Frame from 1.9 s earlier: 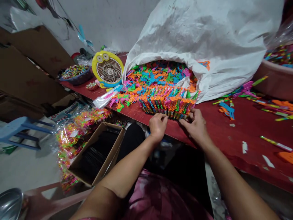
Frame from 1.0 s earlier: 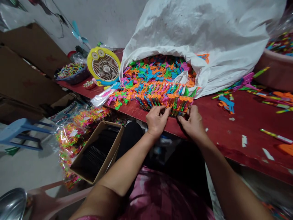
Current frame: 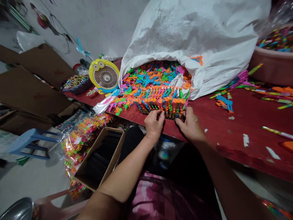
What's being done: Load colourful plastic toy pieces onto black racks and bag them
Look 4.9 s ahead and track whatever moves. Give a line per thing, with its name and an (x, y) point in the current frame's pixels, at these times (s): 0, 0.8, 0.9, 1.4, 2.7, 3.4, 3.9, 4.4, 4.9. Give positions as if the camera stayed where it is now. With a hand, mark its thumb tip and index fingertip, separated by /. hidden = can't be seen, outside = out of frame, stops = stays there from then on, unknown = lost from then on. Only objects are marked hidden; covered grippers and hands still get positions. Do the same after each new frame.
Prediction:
black rack loaded with colourful toy pieces: (163, 103) (162, 103) (162, 103) (162, 103) (164, 101) (164, 103) (159, 104) (157, 102) (156, 101)
left hand: (164, 112)/(163, 112) (165, 112)/(164, 112) (165, 112)/(164, 111) (165, 113)/(164, 112) (165, 109)/(163, 110) (163, 115)/(162, 114) (160, 119)/(161, 119) (162, 116)/(163, 115) (164, 115)/(164, 117)
right hand: (176, 118)/(181, 114) (177, 118)/(182, 115) (177, 118)/(182, 114) (176, 118)/(181, 113) (173, 115)/(184, 113) (170, 121)/(179, 117) (162, 106)/(162, 101) (162, 107)/(159, 98) (160, 105)/(160, 99)

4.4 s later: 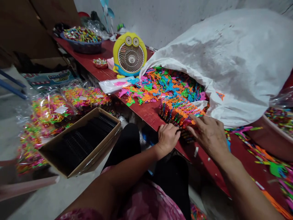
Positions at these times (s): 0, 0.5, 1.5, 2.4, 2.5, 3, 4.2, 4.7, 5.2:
black rack loaded with colourful toy pieces: (182, 117) (182, 115) (183, 116) (185, 117) (186, 117) (188, 116) (189, 115) (191, 117) (195, 115)
left hand: (179, 131)/(178, 130) (182, 131)/(179, 132) (176, 132)/(177, 131) (180, 131)/(180, 132) (181, 131)/(180, 131) (183, 128)/(181, 128) (180, 120)/(167, 101) (182, 122)/(167, 104) (189, 118)/(170, 106)
right hand: (190, 125)/(190, 115) (191, 124)/(189, 116) (193, 124)/(193, 115) (194, 125)/(194, 116) (194, 124)/(194, 115) (197, 119)/(197, 112) (197, 121)/(198, 111) (201, 124)/(208, 114) (208, 125)/(211, 124)

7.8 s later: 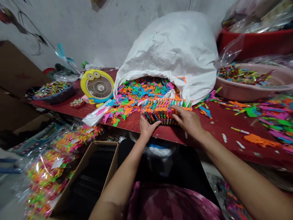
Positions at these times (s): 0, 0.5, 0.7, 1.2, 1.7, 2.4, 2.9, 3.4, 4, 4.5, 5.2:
black rack loaded with colourful toy pieces: (166, 112) (170, 112) (171, 113) (170, 112) (166, 108) (167, 109) (162, 113) (161, 116) stops
left hand: (160, 121)/(143, 113) (176, 116)/(170, 109) (173, 114)/(171, 110) (174, 111)/(172, 106) (169, 106)/(166, 103) (160, 106)/(160, 105) (164, 117)/(161, 117) (162, 124)/(160, 125) (161, 128)/(159, 126) (159, 125)/(157, 123) (161, 122)/(158, 118)
right hand: (174, 114)/(171, 107) (175, 117)/(171, 108) (178, 119)/(174, 105) (188, 128)/(187, 124) (178, 120)/(178, 116) (177, 117)/(180, 123) (173, 126)/(174, 129) (172, 132)/(172, 133) (169, 133)/(170, 135) stops

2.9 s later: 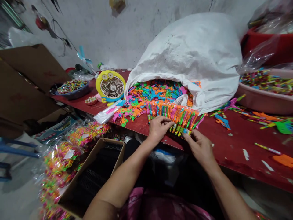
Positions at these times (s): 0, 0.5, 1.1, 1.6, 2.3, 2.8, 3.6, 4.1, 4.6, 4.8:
black rack loaded with colourful toy pieces: (173, 118) (171, 122) (169, 121) (169, 120) (169, 120) (169, 120) (168, 120) (169, 119) (179, 120) (180, 120)
left hand: (175, 123)/(172, 122) (172, 130)/(170, 131) (170, 133)/(168, 132) (169, 131)/(166, 128) (171, 128)/(168, 123) (169, 127)/(169, 127) (169, 129)/(166, 130) (169, 128)/(167, 130) (170, 127)/(157, 118) (170, 125)/(160, 120)
right hand: (184, 134)/(185, 137) (182, 140)/(182, 141) (179, 140)/(179, 142) (179, 140)/(181, 145) (179, 140)/(179, 143) (179, 141)/(179, 143) (179, 141)/(179, 143) (179, 140)/(178, 142) (194, 134)/(198, 138) (195, 132)/(198, 136)

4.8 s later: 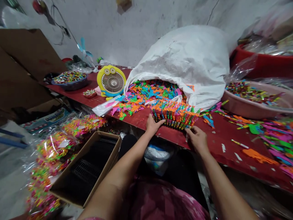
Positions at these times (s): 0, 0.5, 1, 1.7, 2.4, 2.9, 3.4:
left hand: (165, 120)/(156, 116) (168, 115)/(156, 113) (169, 114)/(156, 112) (169, 114)/(156, 112) (169, 114)/(156, 112) (167, 120)/(156, 114) (168, 126)/(155, 116)
right hand: (186, 128)/(187, 131) (194, 123)/(197, 119) (183, 108)/(184, 109) (180, 109)/(184, 109) (180, 111)/(183, 113) unknown

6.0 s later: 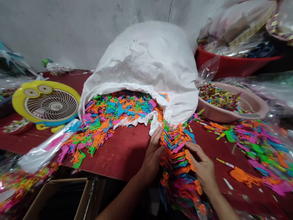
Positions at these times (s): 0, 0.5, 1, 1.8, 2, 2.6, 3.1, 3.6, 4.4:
black rack loaded with colourful toy pieces: (179, 168) (177, 164) (175, 164) (177, 164) (177, 165) (181, 168) (179, 169) (176, 168) (167, 162)
left hand: (165, 148)/(164, 133) (176, 149)/(180, 149) (179, 149)/(175, 151) (171, 148)/(172, 154) (170, 150)/(171, 154) (187, 144)/(182, 146) (191, 148)/(186, 145) (193, 148)/(183, 151) (186, 153)/(173, 151)
right hand: (186, 151)/(184, 146) (186, 154)/(184, 150) (186, 159)/(183, 151) (189, 154)/(185, 152) (186, 155)/(184, 151) (186, 153)/(184, 149) (183, 151)/(181, 150) (181, 155)/(179, 152) (176, 146)/(173, 139)

